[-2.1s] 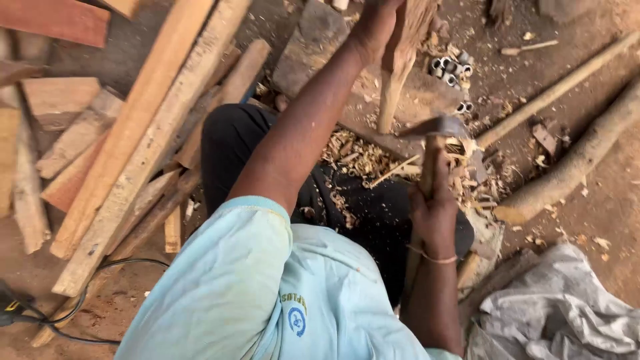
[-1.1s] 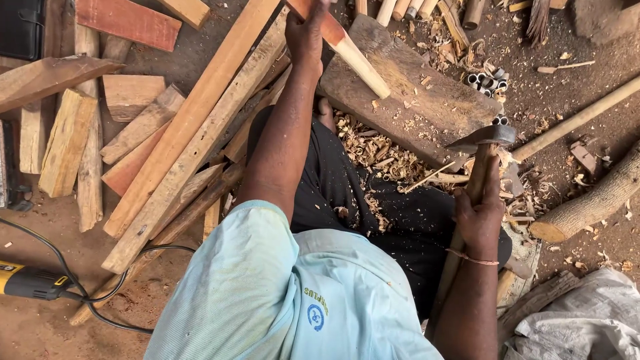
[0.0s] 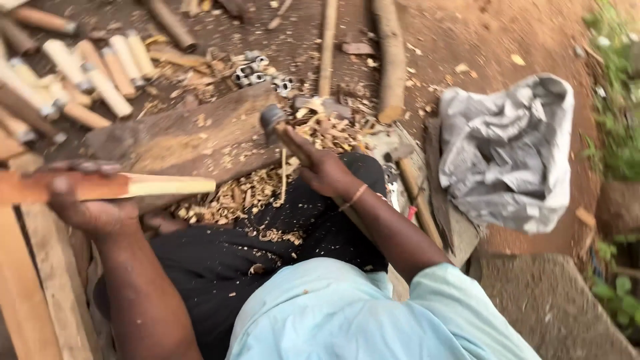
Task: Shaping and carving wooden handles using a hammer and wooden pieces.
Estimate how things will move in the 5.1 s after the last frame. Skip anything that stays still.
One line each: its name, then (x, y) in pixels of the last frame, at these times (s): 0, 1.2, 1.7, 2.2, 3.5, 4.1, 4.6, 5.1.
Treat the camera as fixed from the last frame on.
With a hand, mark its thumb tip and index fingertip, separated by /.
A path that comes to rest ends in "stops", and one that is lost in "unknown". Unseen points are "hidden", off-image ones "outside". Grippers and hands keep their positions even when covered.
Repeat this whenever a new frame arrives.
tapered two-tone wooden handle: (110, 186) (146, 118) (179, 128) (182, 127) (136, 126) (132, 122) (129, 112) (131, 113)
adze hammer with wooden handle: (310, 160) (334, 153) (335, 154) (338, 155) (330, 162) (296, 176) stops
left hand: (60, 174)/(65, 162) (95, 91)/(105, 75) (145, 104)/(151, 102) (153, 97)/(140, 98) (41, 109)/(65, 93) (67, 131)/(70, 96) (75, 126)/(78, 97) (98, 131)/(88, 90)
right hand: (306, 169)/(298, 122) (327, 170)/(324, 124) (329, 167)/(328, 121) (332, 167)/(328, 120) (319, 168)/(318, 128) (322, 90)/(313, 78) (304, 87)/(310, 85) (310, 91)/(304, 75)

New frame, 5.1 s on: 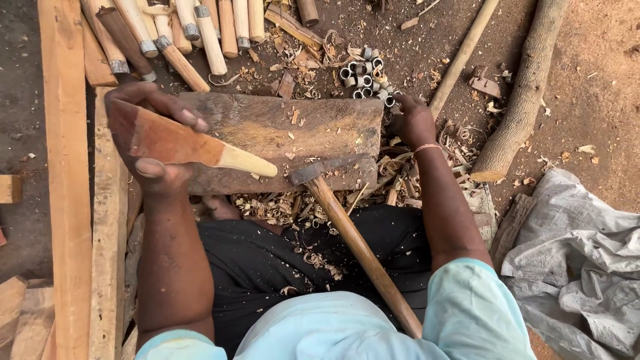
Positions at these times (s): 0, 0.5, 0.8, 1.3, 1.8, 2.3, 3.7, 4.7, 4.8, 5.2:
tapered two-tone wooden handle: (195, 148) (211, 140) (225, 115) (272, 173) (293, 174) (299, 175) (310, 161) (248, 135) (230, 130) (219, 123)
small metal ferrule ring: hidden hidden (416, 170) (334, 255) (314, 263) (315, 257) (318, 244) (392, 123) (393, 102) (377, 93)
left hand: (150, 176)/(154, 102) (211, 167)/(203, 101) (244, 129)/(237, 102) (246, 139)/(261, 127) (283, 140)/(287, 143) (294, 139)/(293, 150) (328, 165)/(305, 135) (228, 105)/(239, 110) (202, 103)/(216, 101) (188, 99)/(210, 96)
right hand: (392, 121)/(394, 100) (388, 106)/(394, 99) (403, 161)/(409, 153) (343, 241)/(332, 222) (328, 245)/(314, 223) (329, 240)/(316, 225) (323, 241)/(324, 222) (400, 123)/(407, 112) (401, 106)/(403, 91) (388, 96)/(387, 88)

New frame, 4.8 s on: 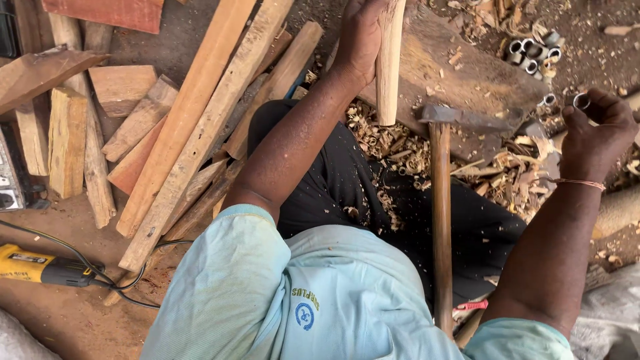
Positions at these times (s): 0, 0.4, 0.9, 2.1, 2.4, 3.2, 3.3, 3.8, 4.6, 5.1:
tapered two-tone wooden handle: (391, 40) (382, 27) (386, 26) hidden (373, 26) (370, 24) (369, 23) (368, 22) (356, 14) (357, 16)
adze hammer with wooden handle: (441, 200) (441, 200) (441, 200) (426, 154) (428, 152) (316, 115) (290, 105) (251, 110) (254, 108) (250, 104)
small metal ferrule ring: (582, 101) (560, 79) (508, 82) stops
right hand: (568, 111)/(587, 95) (557, 93)/(563, 83) (550, 101)/(562, 79) (442, 183)/(477, 143) (444, 181)/(480, 139) (415, 149)/(429, 85) (407, 144)/(415, 80) (385, 144)/(377, 82) (400, 146)/(407, 85) (404, 151)/(419, 86)

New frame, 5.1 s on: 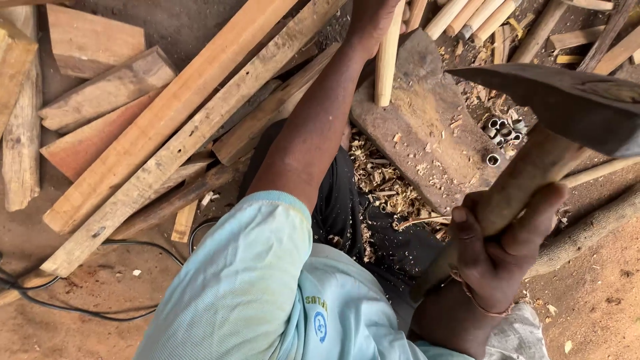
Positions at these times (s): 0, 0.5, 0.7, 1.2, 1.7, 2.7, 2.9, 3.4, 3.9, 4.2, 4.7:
adze hammer with wooden handle: (520, 180) (520, 178) (432, 153) (425, 157) (463, 167) (536, 188) (441, 158) (432, 154) (424, 159) (468, 164) (469, 159)
right hand: (453, 208)/(539, 175) (459, 209)/(550, 188) (415, 183)/(445, 137) (410, 176)/(441, 134) (435, 198)/(492, 162) (459, 223)/(545, 189) (425, 198)/(476, 151) (424, 191)/(465, 153) (418, 186)/(445, 141) (427, 198)/(471, 151) (431, 196)/(481, 153)

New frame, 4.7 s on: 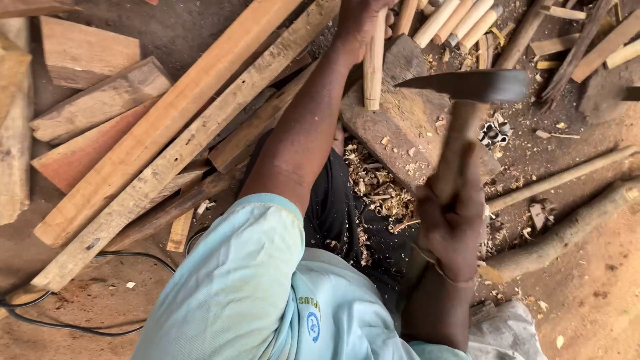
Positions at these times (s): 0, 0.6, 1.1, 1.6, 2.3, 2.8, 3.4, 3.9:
tapered two-tone wooden handle: (375, 48) (374, 51) (377, 50) (377, 47) (383, 48) (376, 48) (389, 39) (433, 142)
adze hammer with wooden handle: (455, 155) (430, 154) (434, 154) (437, 148) (498, 168) (499, 163) (440, 211) (441, 181)
left hand: outside outside outside outside outside (397, 1)/outside (406, 23)/(414, 10) (446, 151)/(445, 143)
right hand: (421, 194)/(466, 149) (402, 184)/(439, 135) (411, 186)/(448, 138) (411, 185)/(445, 138) (433, 211)/(493, 163) (439, 205)/(503, 157) (424, 228)/(464, 197) (419, 197)/(462, 165)

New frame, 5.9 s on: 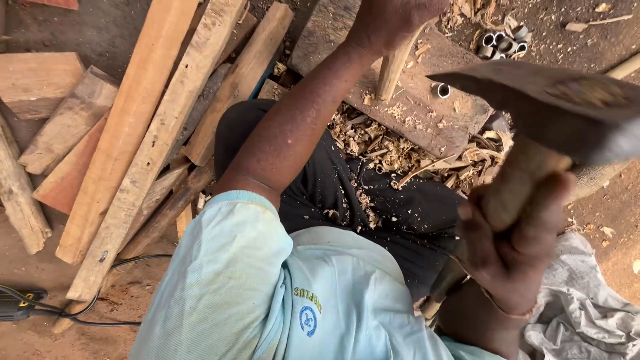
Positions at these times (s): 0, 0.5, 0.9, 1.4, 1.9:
adze hammer with wooden handle: (520, 185) (503, 179) (424, 166) (506, 172) (508, 167)
left hand: (444, 11)/outside (441, 2)/outside (439, 5)/outside (434, 11)/(432, 3) outside
right hand: (464, 207)/(541, 159) (444, 185)/(494, 140) (415, 178)/(442, 131) (456, 207)/(514, 159) (461, 195)/(516, 152)

